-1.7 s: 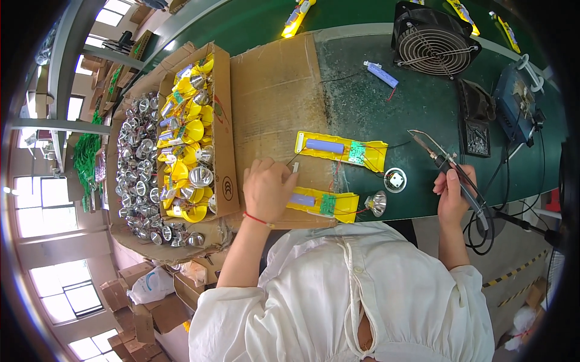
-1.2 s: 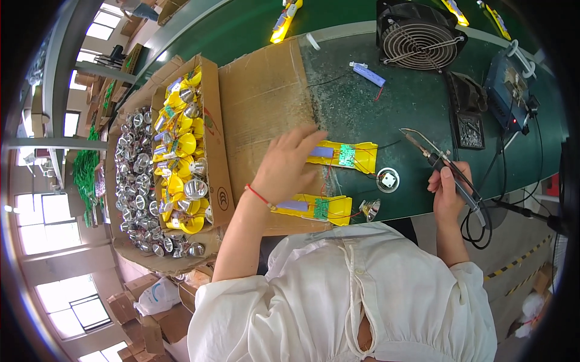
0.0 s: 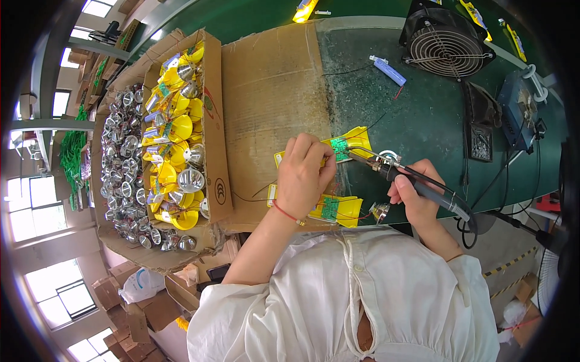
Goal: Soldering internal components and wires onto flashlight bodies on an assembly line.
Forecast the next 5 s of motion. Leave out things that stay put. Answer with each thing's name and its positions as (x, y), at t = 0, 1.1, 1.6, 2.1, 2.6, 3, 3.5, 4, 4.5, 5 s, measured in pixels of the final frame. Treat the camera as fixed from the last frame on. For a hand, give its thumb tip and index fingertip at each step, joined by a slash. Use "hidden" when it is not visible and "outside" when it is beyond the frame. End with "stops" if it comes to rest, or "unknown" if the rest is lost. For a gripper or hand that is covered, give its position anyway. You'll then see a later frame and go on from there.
soldering iron with solder feed tube: (410, 180) (419, 186) (442, 194) (437, 194) (435, 193) (430, 192) (420, 194) (413, 191) stops
left hand: (328, 157)/(328, 152) (327, 157)/(326, 153) (314, 159)/(307, 133) (263, 164)/(261, 161) (261, 170)/(257, 160) (286, 176)/(290, 164) (326, 155)/(328, 148) (330, 160)/(332, 156) stops
right hand: (398, 175)/(402, 173) (410, 178)/(412, 175) (434, 183)/(435, 179) (430, 184)/(431, 180) (428, 186)/(430, 182) (422, 185)/(424, 181) (413, 189)/(416, 184) (406, 185)/(410, 182) stops

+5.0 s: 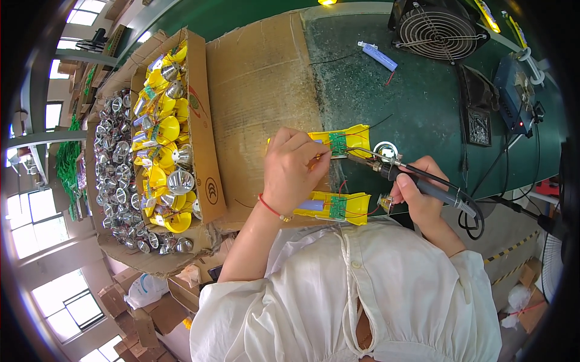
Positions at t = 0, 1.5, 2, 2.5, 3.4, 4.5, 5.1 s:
soldering iron with solder feed tube: (408, 180) (445, 154) (445, 161) (434, 183) (405, 198) (420, 191) (417, 189)
yellow flashlight body with battery and reflector: (324, 143) (259, 4) stops
yellow flashlight body with battery and reflector: (324, 206) (324, 206) (327, 169) (324, 170) (325, 166) stops
left hand: (324, 154)/(324, 151) (275, 44)/(262, 28) (312, 189)/(324, 165) (325, 173)/(329, 168) (324, 170)/(323, 168) (324, 169)/(323, 167) (251, 177)/(252, 163)
right hand: (401, 174)/(405, 171) (436, 142)/(437, 142) (437, 149)/(438, 148) (427, 175)/(429, 172) (395, 193)/(400, 190) (413, 187)/(414, 180) (413, 199)/(417, 175)

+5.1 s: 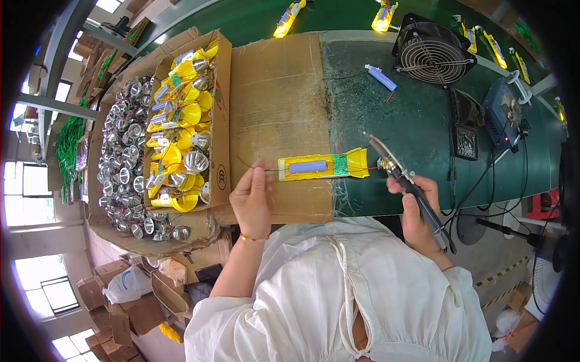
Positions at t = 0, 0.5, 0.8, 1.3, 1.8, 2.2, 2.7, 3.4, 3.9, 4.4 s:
soldering iron with solder feed tube: (410, 188) (408, 200) (405, 197) (402, 201) (410, 191) (426, 185) (434, 166) stops
yellow flashlight body with battery and reflector: (324, 166) (327, 165) (326, 167) (327, 170) (327, 167) (327, 170) (286, 64) (278, 25) (289, 21) (289, 21)
yellow flashlight body with battery and reflector: hidden hidden hidden hidden hidden hidden hidden (174, 84) (177, 82) (188, 83)
left hand: (260, 169)/(262, 158) (327, 170)/(328, 164) (327, 175)/(330, 170) (328, 178)/(329, 174) (329, 173)/(329, 170) (319, 180)/(321, 157) (289, 76)/(273, 59) (272, 17)/(262, 7) (165, 95)/(163, 81) (195, 70)/(204, 54)
right hand: (406, 196)/(409, 177) (399, 196)/(403, 191) (398, 192)/(401, 189) (393, 195)/(396, 193) (404, 187)/(407, 184) (422, 178)/(423, 176) (431, 159)/(430, 161) stops

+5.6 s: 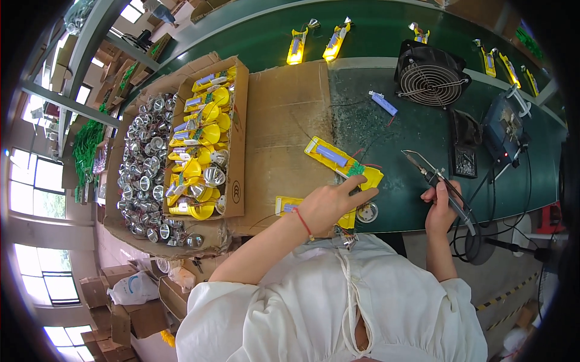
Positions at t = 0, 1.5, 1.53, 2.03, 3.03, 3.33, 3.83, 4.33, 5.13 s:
soldering iron with solder feed tube: (441, 186) (398, 207) (398, 207) (394, 204) (408, 204) (402, 206) (399, 206) (399, 206) (424, 190)
yellow flashlight body with battery and reflector: (343, 162) (334, 170) (334, 171) (334, 172) (330, 170) (332, 171) (334, 172) (333, 171) (332, 167)
left hand: (339, 218)/(371, 191) (336, 176)/(337, 172) (336, 176)/(336, 172) (335, 176)/(334, 174) (278, 187)/(276, 181) (326, 176)/(328, 168) (336, 181)/(335, 179) (335, 182)/(336, 178) (306, 182)/(313, 160)
right hand: (442, 181)/(439, 181) (388, 203)/(393, 199) (388, 202)/(392, 198) (385, 198)/(389, 196) (402, 199)/(406, 197) (396, 201)/(399, 199) (392, 201)/(396, 199) (389, 200)/(394, 199) (421, 184)/(422, 183)

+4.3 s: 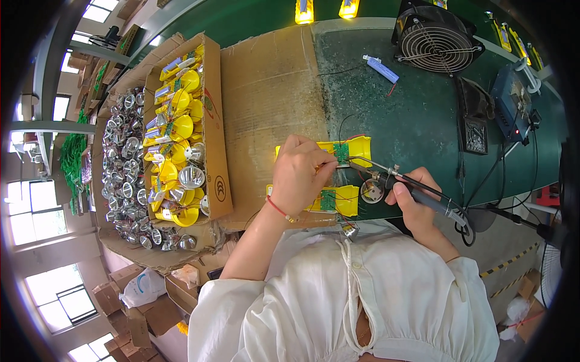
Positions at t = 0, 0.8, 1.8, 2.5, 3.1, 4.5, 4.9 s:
soldering iron with solder feed tube: (406, 189) (433, 170) (429, 171) (424, 190) (402, 195) hidden (410, 190)
yellow flashlight body with battery and reflector: (328, 152) (327, 149) (253, 28) stops
yellow flashlight body with battery and reflector: (318, 200) (318, 200) (315, 199) (322, 164) stops
left hand: (331, 164)/(332, 159) (297, 166)/(304, 140) (296, 211)/(307, 182) (312, 183)/(321, 176) (323, 171)/(318, 168) (307, 202)/(304, 197) (294, 186)/(297, 173)
right hand: (395, 183)/(400, 181) (430, 163)/(431, 161) (428, 167)/(429, 165) (419, 186)/(422, 181) (393, 192)/(398, 187) unknown

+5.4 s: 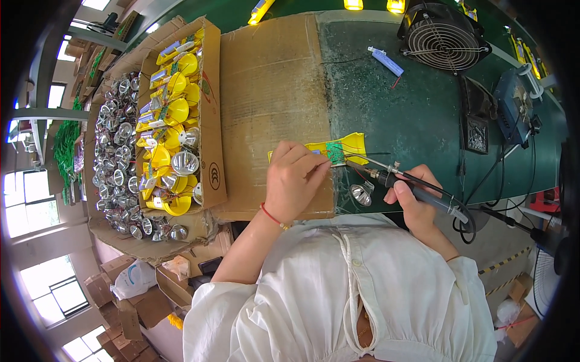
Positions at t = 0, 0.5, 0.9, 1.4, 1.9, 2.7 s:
soldering iron with solder feed tube: (404, 186) (401, 187) (412, 183) (425, 175) (438, 162) (435, 162)
yellow flashlight body with battery and reflector: (322, 151) (322, 152) (322, 153) (322, 153) (307, 56) outside
left hand: (324, 163)/(324, 158) (323, 163)/(322, 162) (323, 164)/(322, 162) (320, 167)/(321, 160) (288, 82)/(283, 62) (283, 2)/outside
right hand: (397, 181)/(401, 178) (394, 182)/(398, 180) (407, 179)/(411, 175) (423, 168)/(422, 166) (432, 153)/(434, 153) (433, 157)/(435, 158)

